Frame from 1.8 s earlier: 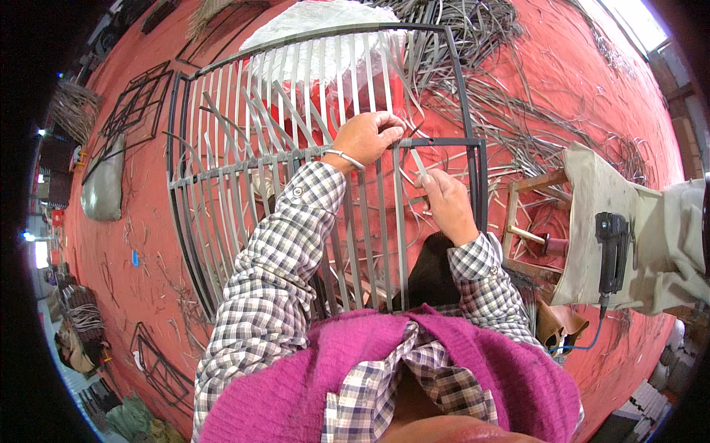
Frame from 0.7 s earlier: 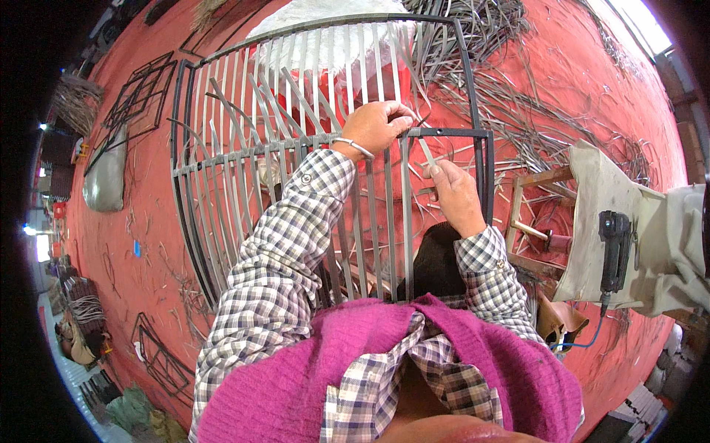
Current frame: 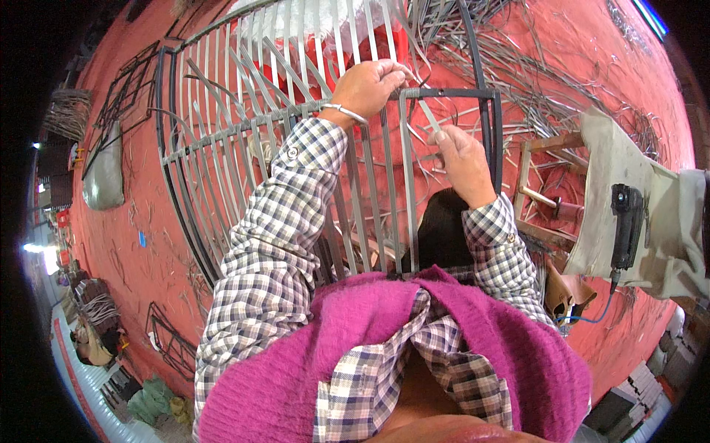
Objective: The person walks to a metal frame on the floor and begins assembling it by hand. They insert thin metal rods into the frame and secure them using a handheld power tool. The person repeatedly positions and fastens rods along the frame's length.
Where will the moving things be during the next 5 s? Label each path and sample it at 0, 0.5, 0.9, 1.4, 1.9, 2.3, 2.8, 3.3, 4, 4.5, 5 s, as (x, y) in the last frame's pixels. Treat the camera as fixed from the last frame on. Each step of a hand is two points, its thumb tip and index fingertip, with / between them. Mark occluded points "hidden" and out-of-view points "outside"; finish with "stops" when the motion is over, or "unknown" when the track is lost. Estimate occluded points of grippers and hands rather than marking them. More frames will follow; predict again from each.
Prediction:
gray plastic weaving strip: (429, 115) (430, 118) (431, 117) (434, 107) (419, 79) (421, 81) (403, 70) (409, 59) (408, 71) (412, 81) (416, 62)
black pneumatic staple gun: (627, 223) (627, 223) (627, 223) (627, 223) (627, 223) (627, 223) (627, 223) (625, 212) (626, 206) stops
left hand: (400, 75)/(403, 77) (402, 81)/(406, 81) (402, 85)/(409, 79) (412, 92)/(415, 78) (422, 103)/(412, 88) (425, 102)/(415, 89) (418, 82)/(412, 75) (415, 74)/(404, 77) (411, 66)/(403, 74) (422, 68)/(414, 72) (429, 80)/(402, 81)
right hand: (440, 133)/(433, 141) (441, 136)/(433, 144) (444, 135)/(432, 145) (443, 117)/(430, 127) (427, 70)/(419, 78) (434, 73)/(423, 82) (409, 59)/(401, 71) (633, 227)/(638, 219) (621, 218)/(637, 215) (619, 216)/(637, 213) (631, 209)/(645, 204)

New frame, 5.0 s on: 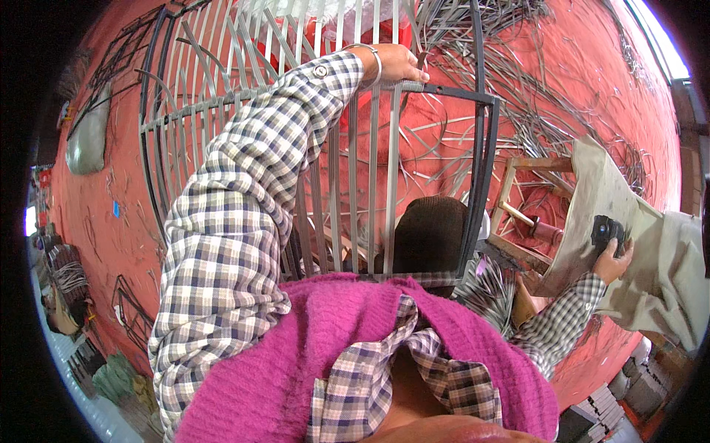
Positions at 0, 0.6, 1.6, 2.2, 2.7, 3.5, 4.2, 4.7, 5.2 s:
dark metal frame with gray slats: (304, 91) (307, 92) (312, 89) (304, 87) (306, 88) (299, 94) (307, 94) (322, 84) (324, 76)
gray plastic weaving strip: (422, 62) (422, 73) (415, 60) (405, 55) (406, 55) (401, 58) (422, 61) (453, 60) (477, 67)
black pneumatic staple gun: (607, 235) (603, 248) (607, 239) (606, 233) (606, 236) (605, 242) (601, 239) (617, 253) (617, 253)
left hand: (431, 83)/(404, 79) (427, 84)/(408, 81) (419, 77)/(408, 78) (416, 73)/(408, 75) (416, 74)/(408, 73) (411, 77)/(400, 80) (433, 80)/(420, 85) (460, 79)/(447, 79) (481, 83)/(468, 77)
right hand: (613, 239)/(626, 236) (418, 96)/(411, 88) (605, 251)/(616, 248) (596, 244)/(616, 241) (597, 247)/(616, 245) (595, 253)/(615, 250) (590, 250)/(611, 246) (604, 138)/(612, 115) outside

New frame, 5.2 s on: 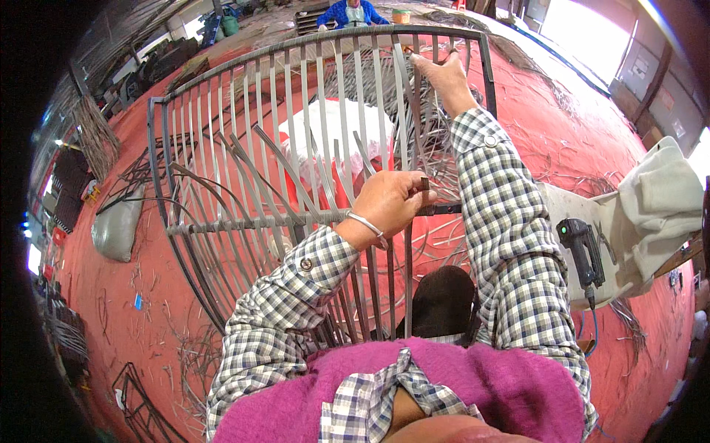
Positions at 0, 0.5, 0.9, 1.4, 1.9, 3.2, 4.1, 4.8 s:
dark metal frame with gray slats: (324, 217) (322, 215) (323, 207) (328, 196) (338, 195) (320, 220) (316, 225) (314, 227)
gray plastic weaving strip: (425, 184) (425, 180) (426, 170) (434, 149) (448, 168) (392, 176) (384, 185) (395, 207)
left hand: (430, 194)/(421, 194) (432, 192)/(421, 191) (431, 181)/(421, 178) (437, 165)/(428, 162) (448, 177)/(441, 174) (406, 188)/(395, 197) (393, 192)/(386, 201) (397, 192)/(389, 203)
right hand: (412, 61)/(439, 57) (419, 60)/(426, 64) (438, 82)/(449, 73) (498, 206)/(517, 184) (486, 224)/(487, 216) (458, 243)/(465, 231) (602, 280)/(615, 268) (394, 215)/(401, 192)

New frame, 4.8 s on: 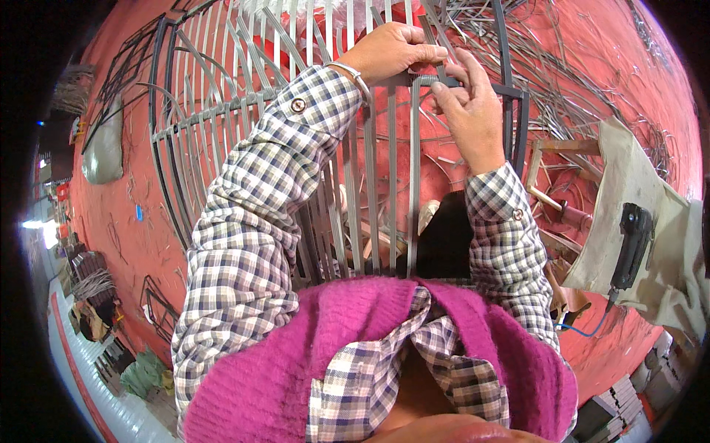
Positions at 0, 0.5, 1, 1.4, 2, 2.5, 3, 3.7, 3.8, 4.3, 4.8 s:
gray plastic weaving strip: (443, 73) (451, 92) (444, 107) (433, 109) (431, 113) (430, 117) (432, 123) (420, 122) (421, 122) (417, 123) (415, 125)
left hand: (450, 55)/(434, 65) (426, 23)/(431, 37) (402, 70)/(415, 63) (401, 77)/(411, 78) (433, 84)/(456, 91) (462, 253)/(471, 246) (499, 221)/(500, 219) (434, 0)/outside outside outside outside
right hand: (440, 85)/(455, 54) (453, 101)/(445, 98) (449, 111)/(442, 112) (442, 113)/(436, 113) (440, 113)/(438, 114) (442, 118)/(439, 122) (439, 120)/(436, 123) (433, 121)/(431, 122) stops

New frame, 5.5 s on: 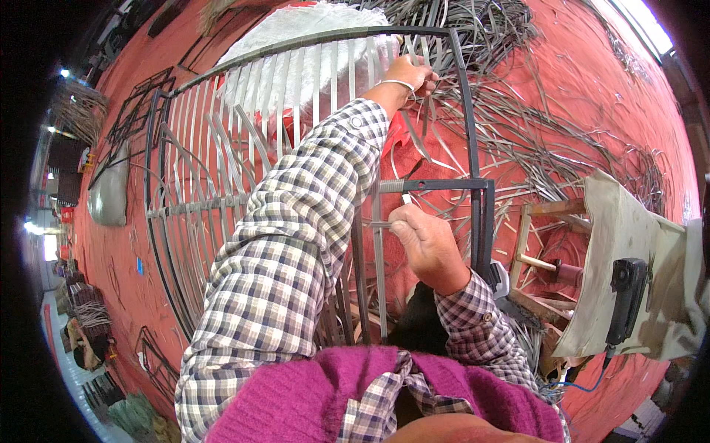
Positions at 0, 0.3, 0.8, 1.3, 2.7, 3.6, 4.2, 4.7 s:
dark metal frame with gray slats: (303, 194) (303, 194) (303, 194) (303, 194) (305, 178) (300, 176) (303, 174) (280, 165)
gray plastic weaving strip: (380, 225) (384, 223) (388, 221) (386, 221) (416, 188) (478, 294) (467, 216) (439, 296)
left hand: (430, 68)/(425, 63) (424, 65)/(394, 42) (431, 70)/(420, 78) (413, 52)/(415, 57) (367, 172)/(360, 168) (372, 164)/(378, 156) (377, 147)/(366, 153) (345, 137)/(346, 143)
right hand: (395, 223)/(394, 223) (398, 222)/(395, 223) (400, 219)/(398, 221) (400, 228)/(397, 222) (402, 206)/(403, 208) (549, 226)/(527, 239) (491, 202)/(492, 204) (605, 274)/(603, 271)

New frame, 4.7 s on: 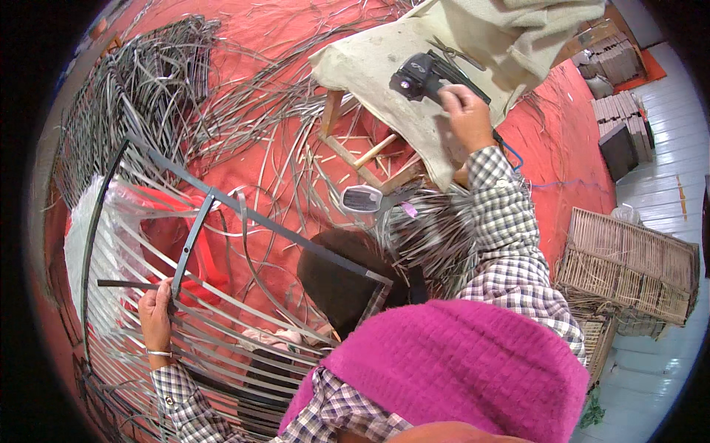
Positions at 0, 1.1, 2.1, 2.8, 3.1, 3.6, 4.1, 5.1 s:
dark metal frame with gray slats: (172, 343) (162, 383) (166, 400) (173, 369) (172, 373) (176, 358) (176, 353) (176, 341)
gray plastic weaving strip: (246, 244) (246, 244) (246, 244) (246, 244) (246, 244) (246, 244) (348, 235) (351, 238)
small lilac ribbon: (409, 209) hidden hidden (483, 195) (489, 268) (485, 240) (244, 294) (230, 310)
left hand: (166, 281)/(174, 281) (144, 313)/(146, 294) (157, 314)/(168, 324) (162, 281)/(174, 288) (164, 275)/(174, 282) (176, 260)/(182, 264) (181, 259)/(181, 267) (181, 250)/(182, 253)
right hand: (445, 94)/(442, 94) (415, 219)/(417, 215) (388, 220)/(388, 216) (520, 168)/(511, 180) (469, 245)/(465, 272) (480, 218)/(470, 205) (265, 287)/(243, 282) (255, 296)/(236, 288)

